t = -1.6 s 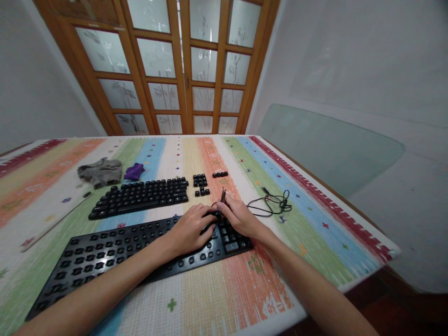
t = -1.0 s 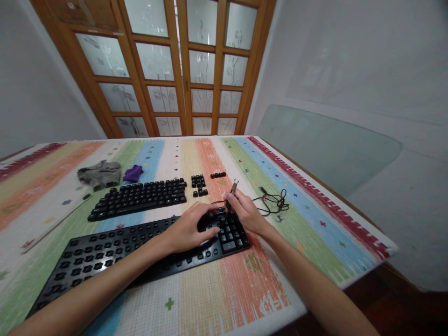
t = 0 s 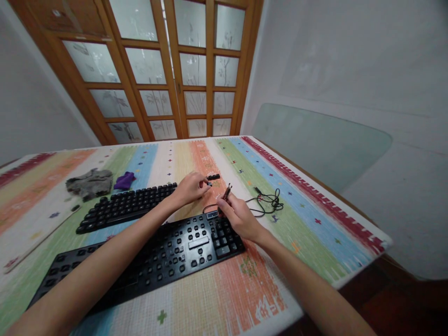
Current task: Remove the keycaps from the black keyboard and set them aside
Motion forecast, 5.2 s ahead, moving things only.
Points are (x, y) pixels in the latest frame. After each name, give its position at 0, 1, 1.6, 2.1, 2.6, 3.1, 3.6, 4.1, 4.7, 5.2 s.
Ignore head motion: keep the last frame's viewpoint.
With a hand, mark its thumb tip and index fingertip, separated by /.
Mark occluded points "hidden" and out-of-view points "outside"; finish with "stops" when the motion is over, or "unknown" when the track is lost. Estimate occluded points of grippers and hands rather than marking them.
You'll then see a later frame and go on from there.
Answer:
wire keycap puller: (226, 194) (229, 191) (230, 197) (227, 201) (226, 207) (224, 206) (223, 201) (223, 197) (229, 197) (231, 193)
left hand: (208, 187)/(208, 187) (207, 183)/(204, 187) (210, 199)/(211, 201) (209, 215)/(211, 216) (210, 216)/(212, 218) (210, 216)/(212, 217) (210, 216)/(212, 218) (209, 214)/(211, 215) (220, 230)/(221, 210) (215, 217)/(214, 212)
right hand: (219, 200)/(218, 207) (221, 198)/(222, 206) (222, 206)/(221, 211) (218, 210)/(221, 214) (219, 216)/(222, 221) (218, 214)/(220, 221) (216, 211)/(217, 216) (219, 200)/(219, 210) (227, 198)/(222, 204) (227, 194)/(224, 200)

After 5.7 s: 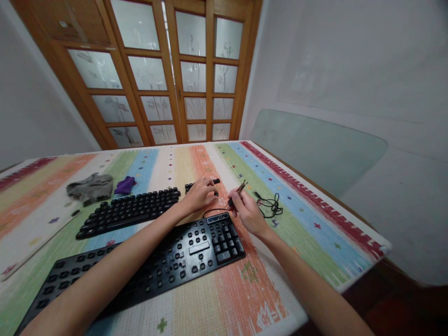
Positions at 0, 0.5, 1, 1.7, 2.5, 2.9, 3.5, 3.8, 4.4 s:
wire keycap puller: (237, 192) (241, 189) (240, 189) (240, 189) (235, 203) (236, 208) (240, 219) (237, 216) (225, 216)
black keycap: (216, 193) (215, 188) (213, 185) stops
left hand: (217, 197)/(217, 197) (217, 191)/(216, 192) (214, 188)/(214, 186) (213, 187)/(212, 186) (217, 226)/(217, 222) (218, 235)/(222, 225) stops
right hand: (233, 193)/(229, 201) (234, 192)/(230, 199) (233, 193)/(230, 201) (232, 193)/(231, 200) (229, 211)/(231, 216) (229, 217)/(232, 221) (242, 224)/(239, 221) (237, 221)/(234, 220) (221, 226)/(219, 224)

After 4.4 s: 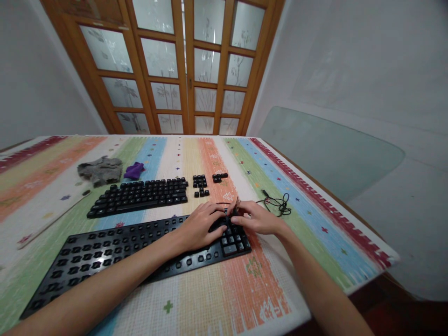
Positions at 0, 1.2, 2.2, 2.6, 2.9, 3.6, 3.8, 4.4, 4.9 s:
wire keycap puller: (234, 210) (242, 196) (247, 189) (249, 188) (249, 188) (250, 188) (246, 195) (242, 211) (235, 222)
black keycap: hidden (231, 211) (224, 189) (225, 181) stops
left hand: (224, 228)/(231, 219) (232, 228)/(232, 207) (226, 192)/(227, 195) (227, 185)/(227, 187) (226, 180)/(227, 182) (222, 181)/(222, 183) (216, 194)/(216, 196) (214, 235)/(220, 229) (214, 235)/(219, 230)
right hand: (230, 219)/(227, 217) (236, 205)/(233, 208) (237, 195)/(236, 199) (238, 196)/(237, 201) (237, 197)/(237, 200) (240, 194)/(240, 202) (234, 203)/(233, 210) (229, 220)/(231, 225) (226, 235)/(223, 234)

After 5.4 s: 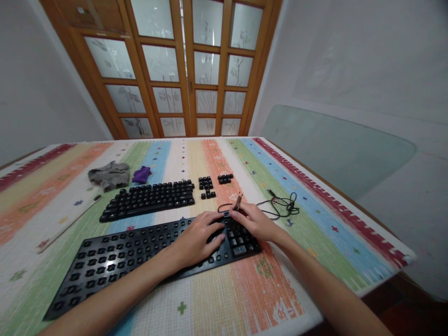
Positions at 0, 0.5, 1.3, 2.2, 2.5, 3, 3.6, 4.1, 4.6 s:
wire keycap puller: (237, 204) (233, 221) (239, 205) (244, 202) (250, 196) (256, 192) (256, 192) (253, 209) (245, 216)
black keycap: hidden hidden (233, 223) (224, 222) (225, 196) (225, 185) stops
left hand: (223, 237)/(228, 231) (223, 237)/(229, 229) (225, 241)/(231, 220) (221, 230)/(226, 222) (223, 200)/(226, 196) (222, 189)/(224, 193) (221, 185)/(222, 187) (222, 202)/(221, 204) (225, 224)/(227, 223)
right hand: (230, 213)/(228, 217) (226, 231)/(229, 233) (233, 211)/(231, 219) (237, 209)/(233, 218) (240, 202)/(239, 212) (246, 197)/(243, 206) (247, 200)/(245, 208) (244, 222)/(244, 225) (239, 228)/(238, 230)

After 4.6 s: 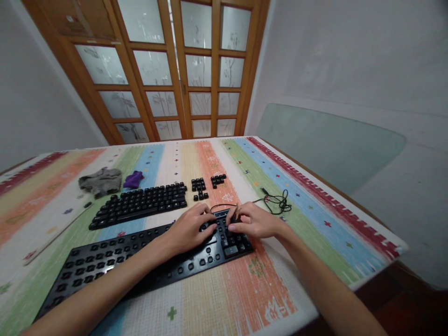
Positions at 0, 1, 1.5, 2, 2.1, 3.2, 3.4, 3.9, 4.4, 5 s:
wire keycap puller: (235, 216) (234, 197) (241, 195) (243, 194) (244, 192) (240, 214) (239, 217) (231, 204) (234, 200) (239, 196)
black keycap: hidden (228, 217) (229, 215) (226, 216) (225, 214) (225, 197) (224, 196) (224, 195) (222, 187) (218, 185)
left hand: (216, 225)/(219, 224) (223, 235)/(229, 217) (227, 230)/(228, 214) (223, 220)/(226, 217) (223, 216)/(225, 214) (223, 199)/(223, 200) (222, 198)/(221, 200) (221, 197)/(220, 199) (219, 189)/(219, 192) (219, 186)/(218, 189)
right hand: (228, 229)/(229, 230) (230, 203)/(229, 213) (235, 201)/(231, 209) (232, 200)/(233, 207) (234, 199)/(234, 205) (234, 229)/(234, 228) (233, 229)/(232, 228) (225, 214)/(231, 220) (228, 207)/(229, 216) (231, 203)/(235, 211)

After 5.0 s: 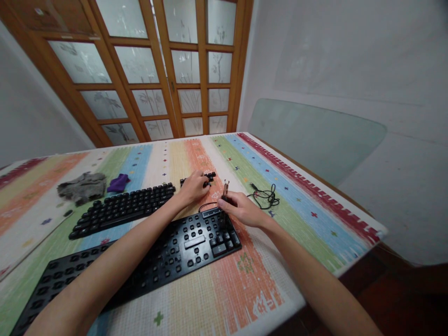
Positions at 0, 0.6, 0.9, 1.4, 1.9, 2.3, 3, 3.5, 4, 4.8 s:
wire keycap puller: (225, 194) (225, 194) (226, 192) (227, 192) (232, 187) (232, 190) (232, 190) (230, 190) (227, 197) (241, 181)
black keycap: hidden hidden hidden hidden hidden hidden hidden (223, 207) (216, 216) (211, 194)
left hand: (208, 185)/(207, 188) (207, 184)/(208, 186) (207, 185)/(209, 183) (208, 186)/(212, 182) (216, 199)/(220, 183) (218, 220)/(221, 193) (218, 219)/(217, 196) (221, 222)/(223, 209) (221, 225)/(222, 217) (213, 199)/(212, 197)
right hand: (216, 202)/(222, 210) (216, 202)/(222, 210) (217, 201)/(222, 209) (218, 201)/(223, 208) (223, 194)/(224, 199) (225, 195)/(223, 201) (227, 192)/(223, 196) (225, 193)/(221, 197) (220, 204)/(217, 207) (233, 179)/(231, 185)

